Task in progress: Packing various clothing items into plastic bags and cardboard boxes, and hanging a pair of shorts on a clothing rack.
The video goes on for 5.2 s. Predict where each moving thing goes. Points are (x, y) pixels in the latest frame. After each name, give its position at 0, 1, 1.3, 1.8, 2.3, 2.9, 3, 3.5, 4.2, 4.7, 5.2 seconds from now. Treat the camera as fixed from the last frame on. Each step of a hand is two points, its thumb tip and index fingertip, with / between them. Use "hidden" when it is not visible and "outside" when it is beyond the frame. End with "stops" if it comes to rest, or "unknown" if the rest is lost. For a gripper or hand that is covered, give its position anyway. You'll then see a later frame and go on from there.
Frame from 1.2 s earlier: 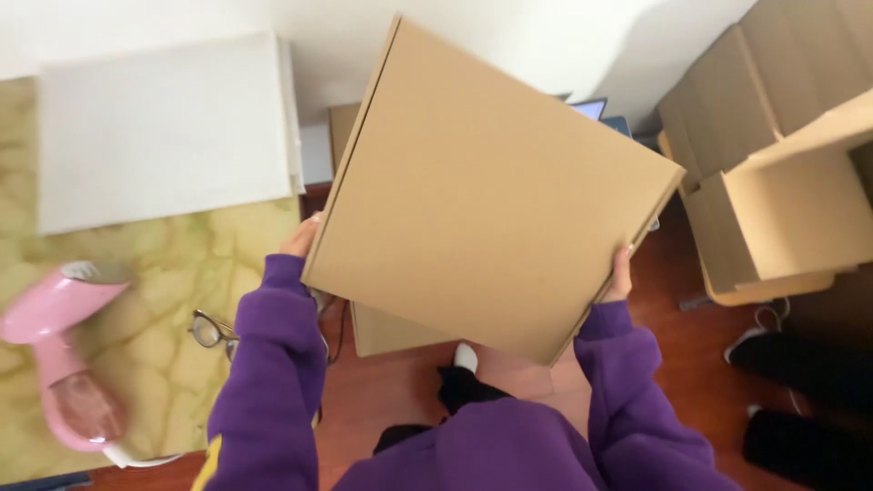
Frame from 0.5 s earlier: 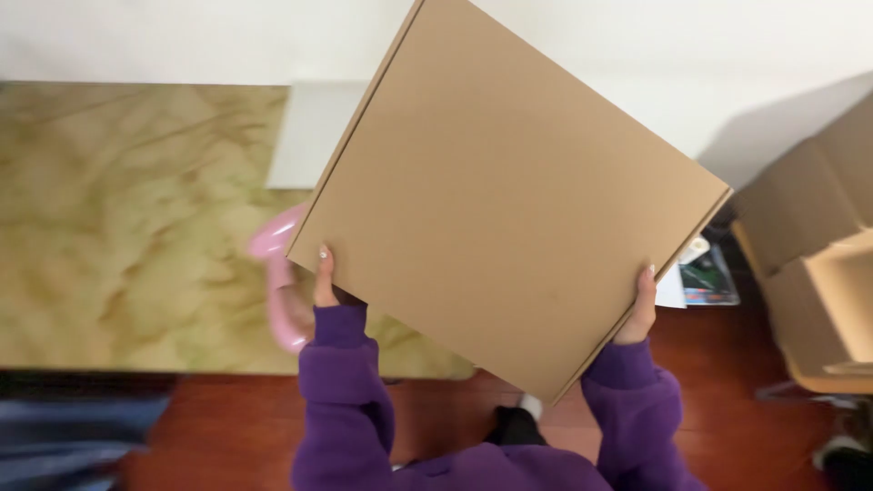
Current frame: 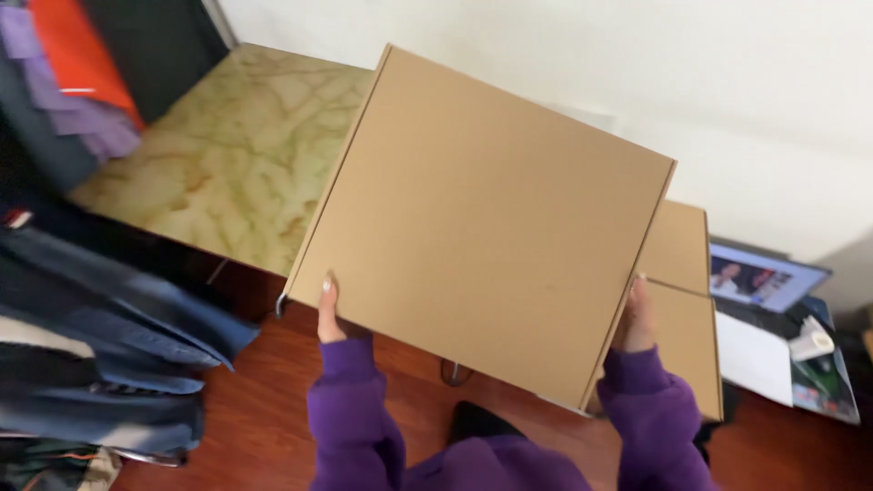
flat brown cardboard box with hinged lid: (484, 229) (285, 189) (295, 179) (298, 130) (306, 123) (337, 137) (333, 137) (285, 103) (299, 69) (326, 73) (315, 58)
left hand: (323, 283)/(337, 270) (203, 248)/(227, 266) (220, 198)/(238, 232) (224, 143)/(238, 168) (237, 129)/(263, 166) (259, 199)/(304, 209) (256, 189)/(295, 203) (206, 92)/(229, 111) (220, 13)/(238, 36) outside outside
right hand: (648, 283)/(611, 272) (392, 214)/(389, 231) (370, 206)/(377, 228) (357, 185)/(363, 199) (362, 182)/(373, 197) (375, 186)/(383, 205) (374, 188)/(377, 205) (363, 130)/(357, 146) (393, 43)/(381, 62) (411, 6)/(412, 22) (384, 8)/(397, 17)

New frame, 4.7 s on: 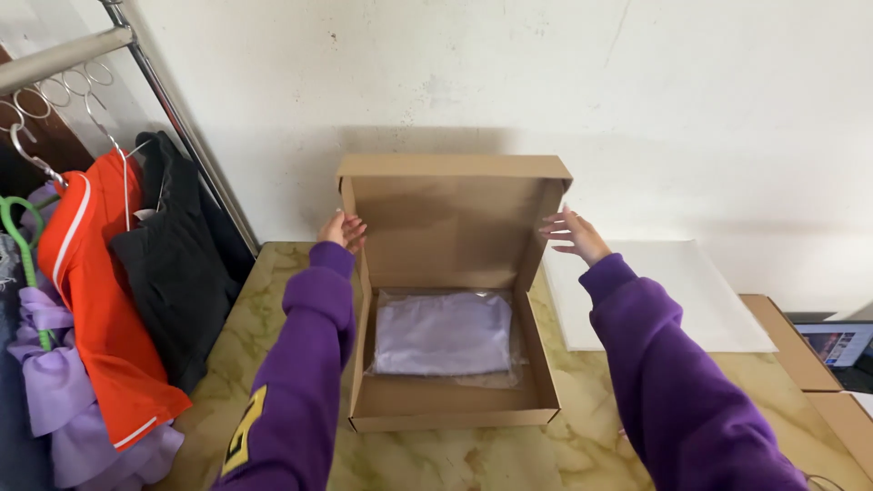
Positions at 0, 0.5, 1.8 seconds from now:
left hand: (345, 211)/(354, 214) (355, 216)/(367, 218) (376, 232)/(366, 222)
right hand: (562, 209)/(547, 219) (551, 224)/(548, 223) (578, 235)/(566, 237)

